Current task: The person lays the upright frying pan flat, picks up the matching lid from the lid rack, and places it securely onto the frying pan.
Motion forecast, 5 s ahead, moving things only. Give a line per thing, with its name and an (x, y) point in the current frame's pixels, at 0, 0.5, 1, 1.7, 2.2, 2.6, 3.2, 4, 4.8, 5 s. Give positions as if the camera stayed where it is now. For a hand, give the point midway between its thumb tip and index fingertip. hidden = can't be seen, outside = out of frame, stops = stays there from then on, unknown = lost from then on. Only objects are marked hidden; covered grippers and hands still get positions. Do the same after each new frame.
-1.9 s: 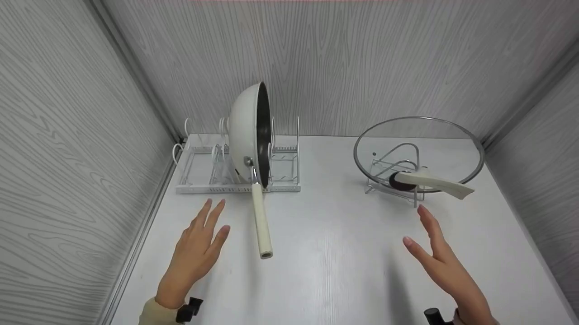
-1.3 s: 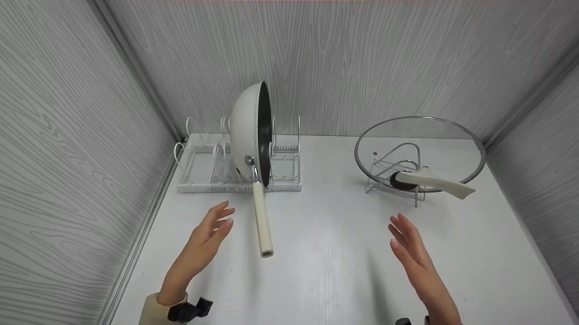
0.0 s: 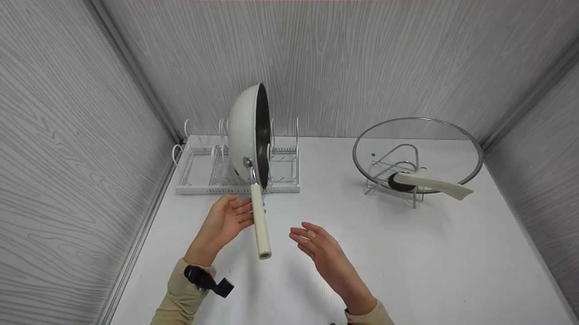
left hand: (243, 194) (238, 186) (249, 180) (258, 182) (262, 186) stops
right hand: (301, 225) (271, 226) (253, 221) (247, 216) (244, 217) (243, 220) (243, 222) (246, 224) stops

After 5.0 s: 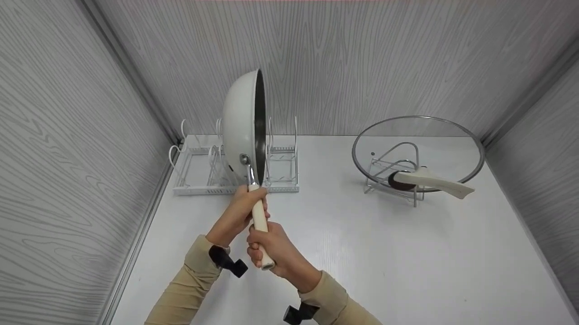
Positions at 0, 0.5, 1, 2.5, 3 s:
cream frying pan with dark interior: (245, 127) (243, 122) (238, 117) (231, 98) hidden
right hand: (244, 230) (244, 235) (243, 240) (241, 255) unknown

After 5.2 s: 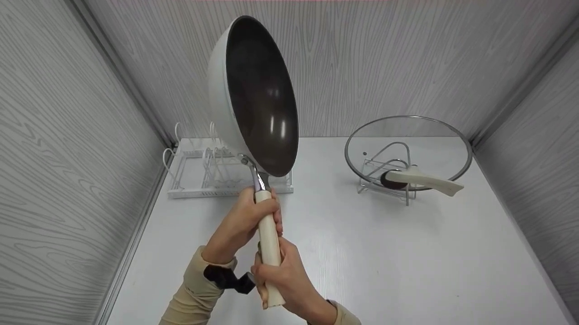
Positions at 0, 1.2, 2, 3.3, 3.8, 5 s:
cream frying pan with dark interior: (254, 97) (263, 98) (261, 102) (262, 108) (260, 113) (264, 121)

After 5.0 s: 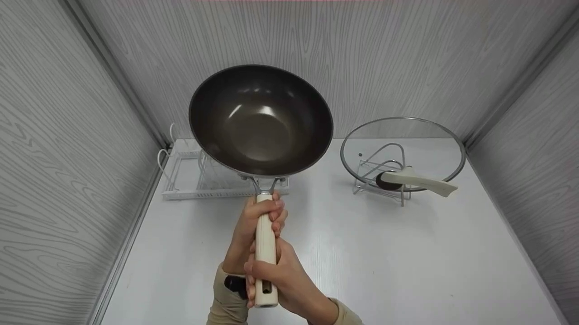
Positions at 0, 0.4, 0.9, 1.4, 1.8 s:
right hand: (244, 255) (245, 254) (248, 252) (282, 248) unknown

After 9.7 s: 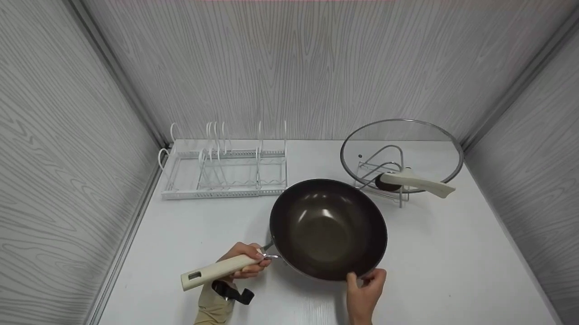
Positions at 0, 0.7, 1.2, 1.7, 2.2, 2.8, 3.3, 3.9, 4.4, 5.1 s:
left hand: (257, 258) (252, 254) (249, 250) (247, 247) (243, 245) (248, 253) (252, 262) (258, 254) (274, 244) (311, 212)
right hand: (355, 270) (349, 272) (342, 278) (336, 282) (332, 284) (339, 286) (358, 274) (379, 254) (393, 240) (422, 202)

